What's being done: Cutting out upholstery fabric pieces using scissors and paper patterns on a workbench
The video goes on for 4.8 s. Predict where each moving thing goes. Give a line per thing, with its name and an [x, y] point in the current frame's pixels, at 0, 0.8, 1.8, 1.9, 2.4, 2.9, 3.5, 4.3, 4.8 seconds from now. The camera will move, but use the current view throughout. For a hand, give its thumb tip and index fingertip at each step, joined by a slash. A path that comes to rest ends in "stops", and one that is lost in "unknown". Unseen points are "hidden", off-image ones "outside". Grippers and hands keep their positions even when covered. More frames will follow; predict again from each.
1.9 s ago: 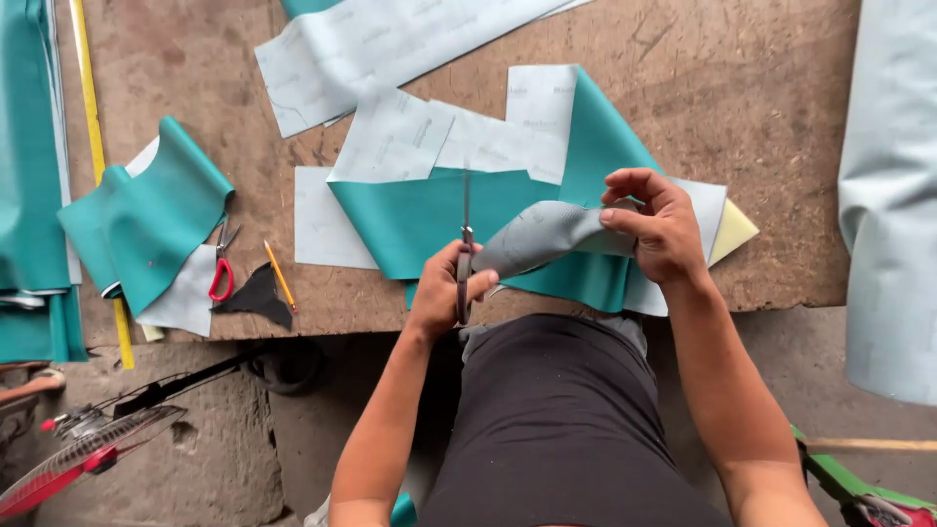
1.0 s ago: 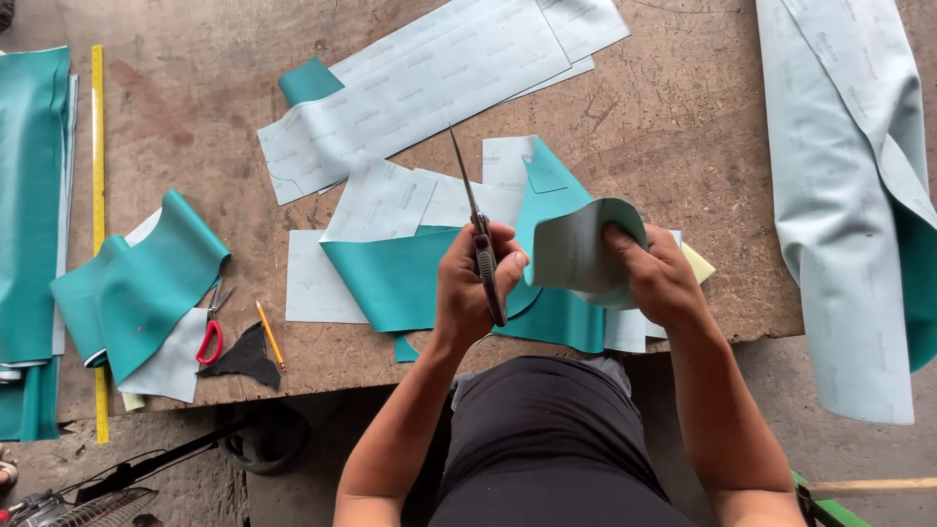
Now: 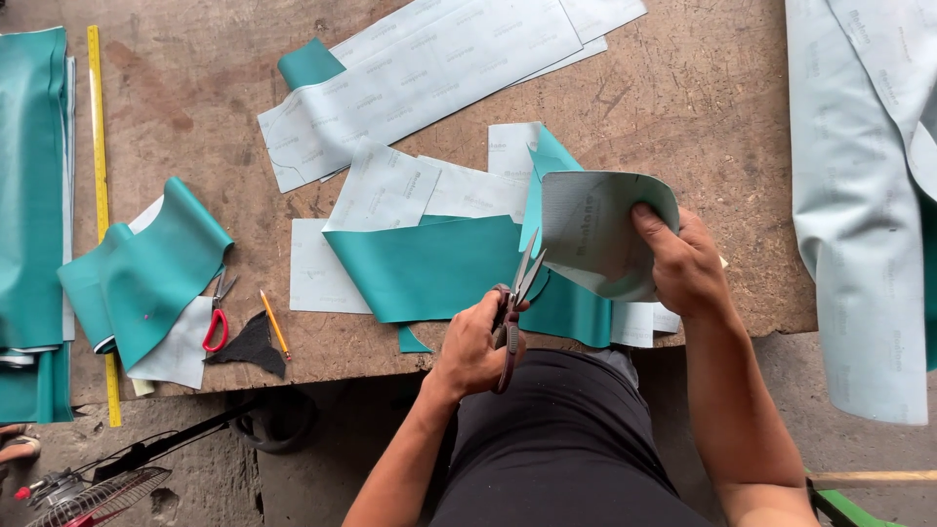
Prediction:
large dark-handled scissors: [514, 299] [518, 301] [508, 312] [507, 314] [511, 314] [517, 317] [512, 315] [508, 327] [506, 331]
long teal vinyl strip with grey backing: [586, 217] [577, 216] [565, 224] [561, 226] [563, 229] [561, 229] [558, 227] [567, 233] [579, 233]
left hand: [519, 335]/[525, 310] [528, 331]/[522, 319] [513, 340]/[500, 335] [515, 340]/[500, 337] [517, 338]/[499, 337] [534, 356]/[512, 341] [520, 342]/[503, 340] [520, 378]/[523, 356] [509, 366]/[492, 363]
right hand: [640, 201]/[638, 234] [607, 220]/[603, 231] [596, 242]/[600, 266] [594, 242]/[599, 265] [588, 249]/[590, 271] [585, 245]/[591, 268] [586, 244]/[598, 271] [589, 244]/[594, 270] [584, 258]/[587, 283]

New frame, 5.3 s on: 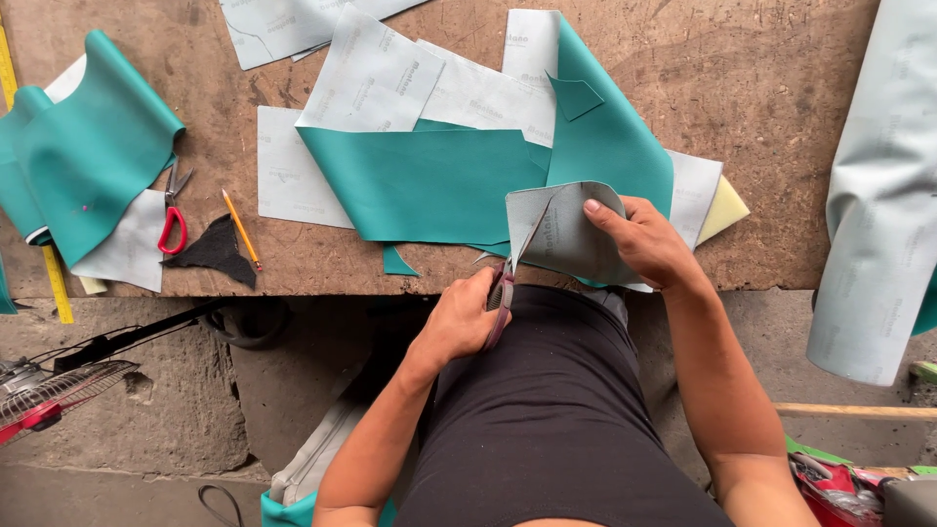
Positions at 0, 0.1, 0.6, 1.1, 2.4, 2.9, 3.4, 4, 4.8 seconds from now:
left hand: [515, 309]/[491, 302] [511, 309]/[491, 303] [504, 306]/[484, 302] [501, 305]/[483, 301] [501, 306]/[484, 300] [491, 317]/[475, 310] [487, 311]/[473, 298] [470, 304]/[471, 288] [468, 308]/[470, 290]
right hand: [591, 202]/[591, 227] [594, 202]/[594, 227] [600, 202]/[601, 229] [592, 212]/[596, 238] [578, 239]/[584, 265] [580, 244]/[587, 270] [580, 238]/[580, 267] [568, 265]/[571, 289] [566, 271]/[579, 295]

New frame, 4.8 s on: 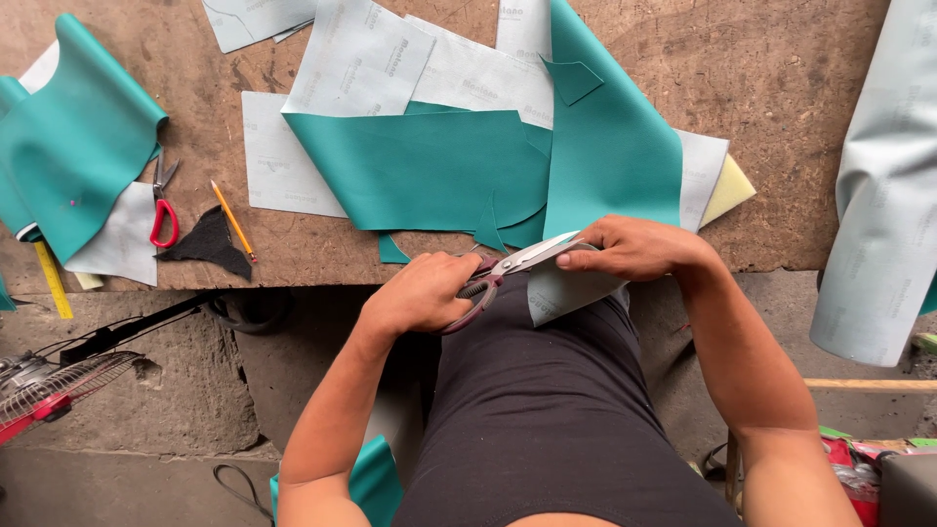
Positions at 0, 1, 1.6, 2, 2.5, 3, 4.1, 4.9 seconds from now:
large dark-handled scissors: [498, 269] [484, 220] [487, 217] [437, 274] [395, 277] [374, 270] [257, 271] [349, 265]
long teal vinyl strip with grey backing: [612, 158] [611, 160] [580, 149] [548, 156] [478, 161] [464, 148] [365, 196] [417, 165]
left hand: [466, 302]/[468, 283] [496, 267]/[489, 243] [499, 256]/[492, 239] [431, 307]/[419, 302] [389, 314]/[381, 305] [362, 305]/[359, 298] [281, 256]/[255, 256] [356, 260]/[343, 263]
right hand: [567, 261]/[580, 284] [571, 242]/[582, 272] [525, 218]/[515, 213] [481, 233]/[490, 223] [422, 243]/[428, 236] [417, 230]/[422, 223] [329, 237]/[326, 229] [400, 238]/[393, 204]

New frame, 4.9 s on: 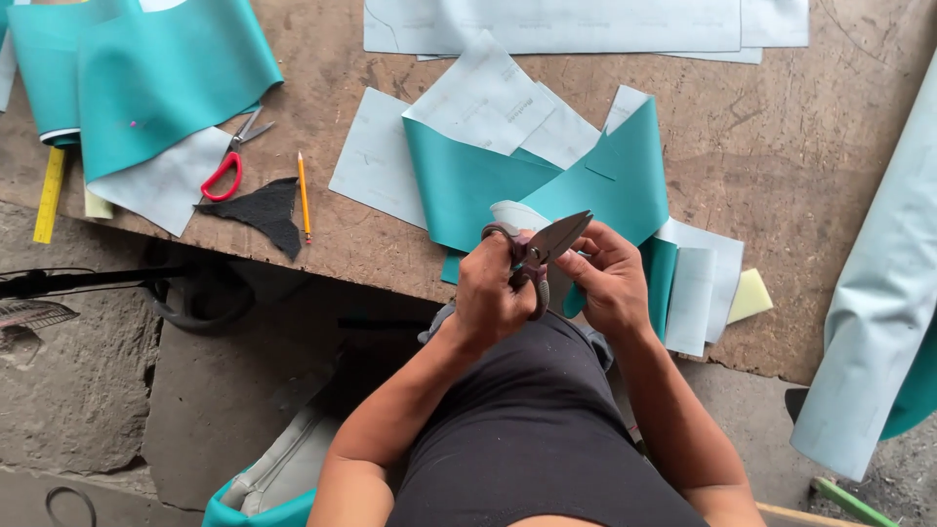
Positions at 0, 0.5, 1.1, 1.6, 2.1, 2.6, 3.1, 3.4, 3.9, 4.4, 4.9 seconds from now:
large dark-handled scissors: [531, 258] [534, 258] [499, 277] [493, 275] [484, 244] [494, 191] [520, 175] [555, 143] [428, 98] outside [550, 267]
long teal vinyl strip with grey backing: [609, 193] [610, 198] [610, 192] [607, 192] [595, 208] [604, 202] [671, 130] [698, 123] [618, 162] [600, 33] [584, 106]
left hand: [537, 256]/[530, 254] [528, 271]/[524, 260] [480, 314]/[477, 290] [474, 311]/[472, 289] [499, 291]/[504, 243] [518, 241]/[494, 229] [554, 213]/[547, 181] [588, 171]/[584, 161] [415, 78]/[483, 78] outside [564, 296]/[544, 283]
right hand: [563, 250]/[565, 220] [565, 262]/[569, 253] [541, 264]/[546, 255] [528, 261]/[536, 252] [510, 285]/[493, 283] [617, 152]/[613, 132] [788, 28]/[817, 12] [854, 21]/[869, 10] outside [695, 235]/[713, 233] [596, 290]/[618, 286]

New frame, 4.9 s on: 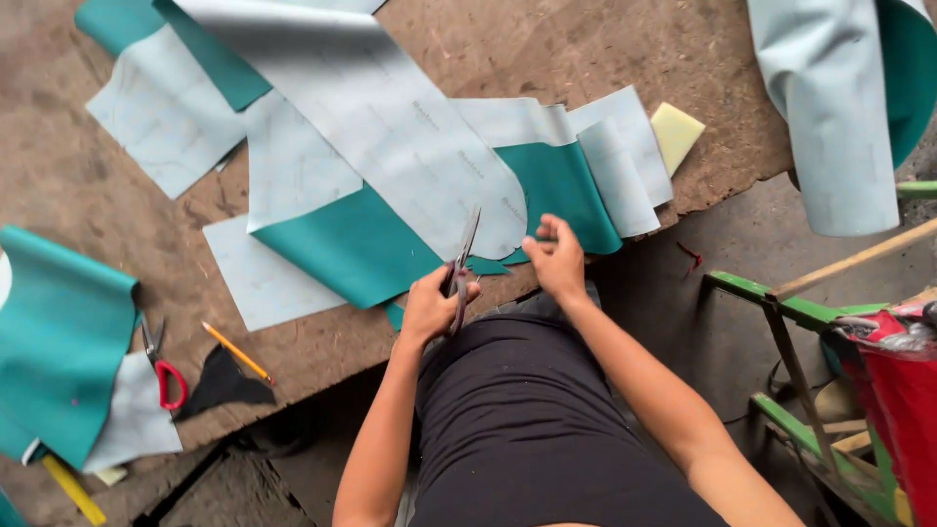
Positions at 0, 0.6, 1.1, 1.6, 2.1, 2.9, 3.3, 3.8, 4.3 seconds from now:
large dark-handled scissors: [460, 268] [462, 296] [531, 307] [533, 295] [533, 291] [535, 292] [538, 289] stops
long teal vinyl strip with grey backing: [366, 110] [377, 129] [415, 188] [423, 203] [433, 211] [435, 217] stops
left hand: [486, 288]/[468, 280] [488, 310]/[481, 313] [554, 336]/[541, 326] [557, 320]/[550, 315] [556, 316]/[553, 315] [550, 317]/[543, 323] [555, 311]/[549, 318] [555, 306]/[549, 315] [558, 303]/[552, 316]
right hand: [525, 242]/[543, 220] [515, 196]/[517, 191] [520, 219]/[521, 223] [526, 221]/[525, 223] [532, 224]/[531, 225] stops

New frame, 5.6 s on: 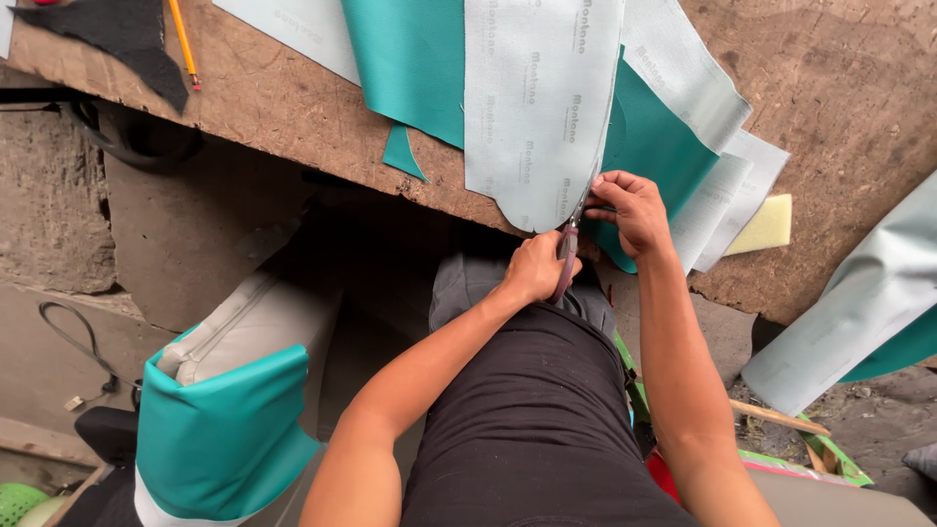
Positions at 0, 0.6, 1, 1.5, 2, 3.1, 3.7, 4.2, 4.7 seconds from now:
large dark-handled scissors: [572, 225] [582, 211] [588, 210] [591, 197] [594, 186] [605, 154] [609, 138] [616, 129] [616, 119]
long teal vinyl strip with grey backing: [537, 81] [546, 70] [546, 64] [548, 54] [549, 43] [550, 29] [553, 17] [554, 11] [553, 4]
left hand: [575, 261]/[566, 262] [588, 250]/[581, 254] [597, 256]/[590, 255] [601, 236]/[596, 230] [607, 225]/[599, 226] [623, 193]/[607, 209] [631, 174]/[613, 193] [630, 176]/[621, 189] [630, 160]/[622, 177]
right hand: [595, 184]/[595, 187] [602, 174]/[603, 178] [606, 164]/[607, 164] [603, 169]/[603, 173] [607, 174]/[606, 176] [610, 177]/[611, 179] [617, 183]/[615, 184] stops

